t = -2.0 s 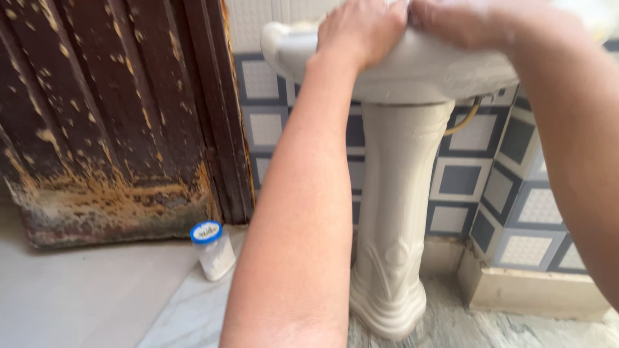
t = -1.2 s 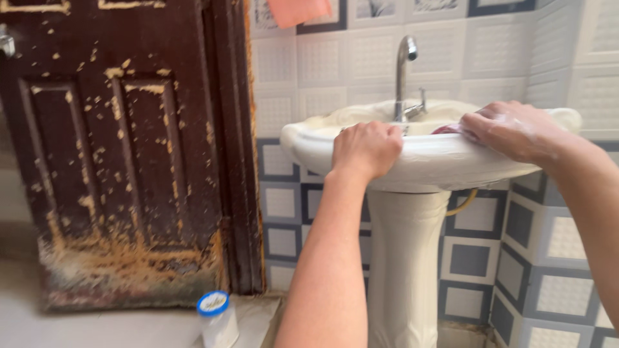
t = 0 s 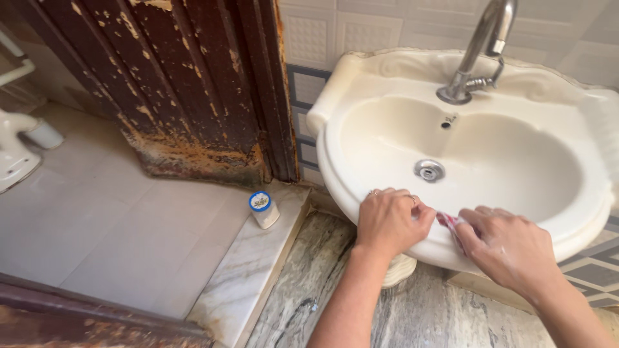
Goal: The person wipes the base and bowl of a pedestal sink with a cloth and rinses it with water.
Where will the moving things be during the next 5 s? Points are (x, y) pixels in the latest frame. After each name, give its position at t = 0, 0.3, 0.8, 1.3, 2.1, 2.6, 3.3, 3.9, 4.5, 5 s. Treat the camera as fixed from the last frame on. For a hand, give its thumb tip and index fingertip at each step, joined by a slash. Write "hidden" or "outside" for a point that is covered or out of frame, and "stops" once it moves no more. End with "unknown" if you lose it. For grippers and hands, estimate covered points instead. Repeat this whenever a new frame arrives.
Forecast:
red and white striped cloth: (451, 225) (422, 219) (387, 191) (386, 165) (384, 175) (385, 164) (364, 201) (391, 197) (391, 228) (385, 168)
left hand: (426, 207)/(417, 215) (415, 194)/(406, 212) (354, 192)/(328, 150) (342, 147)/(330, 112) (361, 125)/(348, 102) (369, 123)/(350, 95) (367, 126)/(350, 99) (359, 131)/(345, 101) stops
right hand: (463, 225)/(470, 239) (414, 214)/(411, 220) (390, 207)/(385, 184) (384, 186)/(380, 163) (389, 196)/(373, 171) (379, 187)/(369, 164) (377, 222)/(361, 196) (399, 216)/(375, 194) (411, 252)/(388, 231) (392, 176)/(388, 155)

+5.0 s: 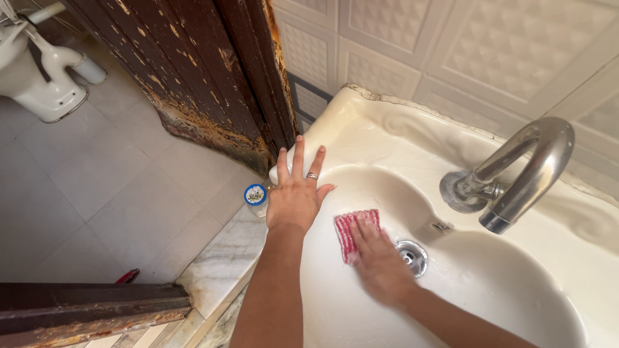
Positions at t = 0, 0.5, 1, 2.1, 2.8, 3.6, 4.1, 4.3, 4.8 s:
red and white striped cloth: (356, 233) (359, 236) (362, 214) (366, 144) (356, 158) (371, 136) (396, 152) (360, 138) (349, 140)
left hand: (334, 185)/(323, 145) (333, 182)/(323, 147) (333, 182)/(324, 147) (335, 192)/(312, 137) (338, 195)/(308, 135) (339, 192)/(307, 132) (337, 190)/(328, 138) (339, 191)/(327, 138) (338, 194)/(307, 134)
right hand: (361, 246)/(364, 217) (364, 248)/(354, 236) (355, 243)/(342, 218) (373, 179)/(363, 132) (353, 180)/(349, 147) (364, 150)/(367, 123) (387, 171)/(392, 137) (354, 155)/(360, 123) (349, 154)/(345, 131)

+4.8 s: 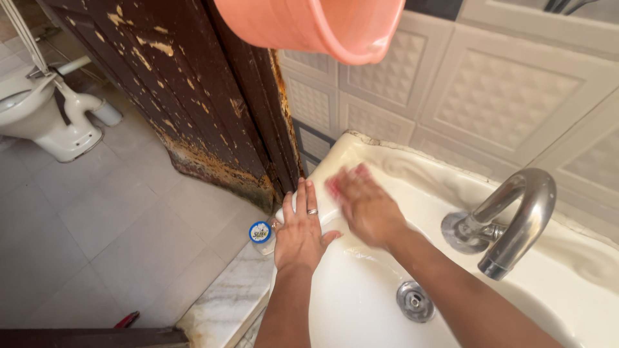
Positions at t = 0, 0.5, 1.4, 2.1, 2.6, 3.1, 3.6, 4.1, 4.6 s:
red and white striped cloth: (347, 183) (354, 184) (405, 198) (418, 220) (418, 226) (417, 222) (408, 211) (392, 203) (417, 232)
left hand: (340, 236)/(307, 179) (341, 235)/(311, 179) (342, 234)/(350, 192) (358, 238)/(364, 185) (357, 234)/(370, 191) (369, 209)/(374, 191) (367, 197)/(371, 177) (369, 196)/(369, 174) (376, 221)/(385, 199)
right hand: (348, 197)/(343, 174) (345, 204)/(347, 176) (391, 209)/(402, 190) (391, 227)/(402, 207) (396, 233)/(414, 213) (398, 232)/(415, 211) (386, 227)/(400, 200) (379, 218)/(385, 192) (419, 260)/(411, 224)

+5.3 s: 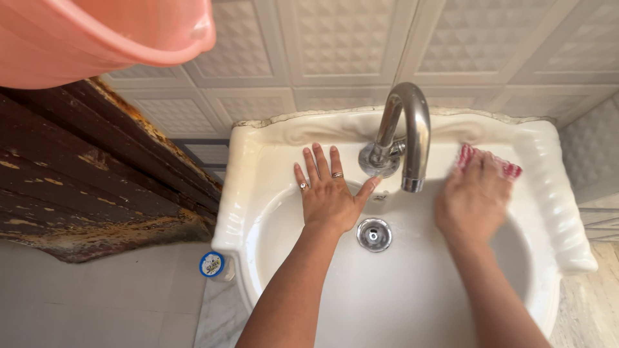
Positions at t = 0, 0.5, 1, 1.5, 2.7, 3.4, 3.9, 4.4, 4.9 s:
red and white striped cloth: (486, 166) (488, 162) (493, 175) (495, 174) (436, 159) (489, 172) (470, 168) (463, 163) (455, 159)
left hand: (378, 178)/(331, 144) (392, 174)/(355, 145) (397, 167)/(365, 147) (409, 167)/(372, 152) (397, 168)/(377, 157) (395, 167)/(370, 155) (395, 169)/(372, 162) (397, 166)/(365, 147) (392, 174)/(363, 148)
right hand: (450, 168)/(470, 149) (458, 169)/(479, 147) (478, 201)/(481, 163) (477, 202)/(479, 163) (439, 178)/(429, 146) (477, 195)/(466, 159) (466, 197)/(449, 161) (457, 188)/(443, 157) (445, 186)/(438, 148)

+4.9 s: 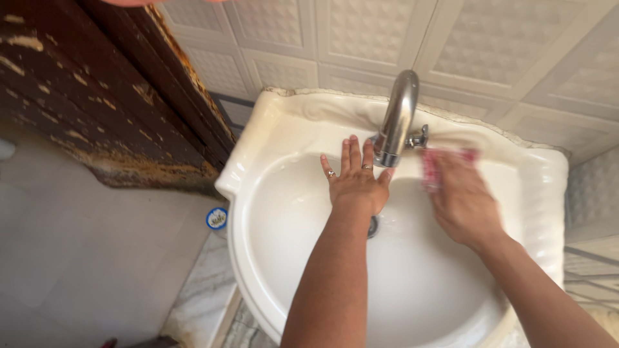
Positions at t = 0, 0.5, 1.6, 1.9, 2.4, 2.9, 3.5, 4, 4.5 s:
red and white striped cloth: (447, 166) (391, 166) (261, 110) (339, 115) (306, 122) (305, 125) (323, 141) (327, 182) (306, 180)
left hand: (385, 168)/(365, 140) (283, 175)/(287, 141) (287, 170)/(239, 115) (289, 171)/(261, 121) (291, 169)/(250, 116) (290, 170)/(256, 121) (277, 156)/(277, 133) (281, 169)/(275, 136) (285, 162)/(277, 131)
right hand: (432, 190)/(434, 154) (394, 189)/(390, 164) (248, 132)/(243, 110) (337, 137)/(324, 106) (292, 151)/(284, 127) (287, 143)/(291, 122) (314, 166)/(309, 130) (310, 181)/(335, 176) (299, 192)/(322, 174)

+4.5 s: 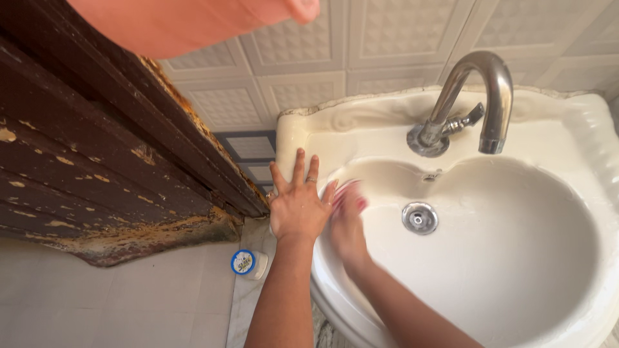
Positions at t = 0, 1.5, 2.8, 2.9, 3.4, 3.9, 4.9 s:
red and white striped cloth: (347, 198) (360, 216) (386, 255) (389, 235) (473, 212) (411, 256) (466, 265)
left hand: (334, 185)/(314, 155) (334, 188)/(324, 156) (335, 178)/(354, 148) (335, 178)/(355, 148) (327, 185)/(342, 155) (330, 224)/(318, 181) (375, 283)/(351, 244)
right hand: (345, 213)/(361, 188) (372, 238)/(347, 219) (395, 281)/(368, 250) (394, 253)/(373, 224) (460, 236)/(442, 199) (409, 282)/(392, 246) (444, 288)/(437, 248)

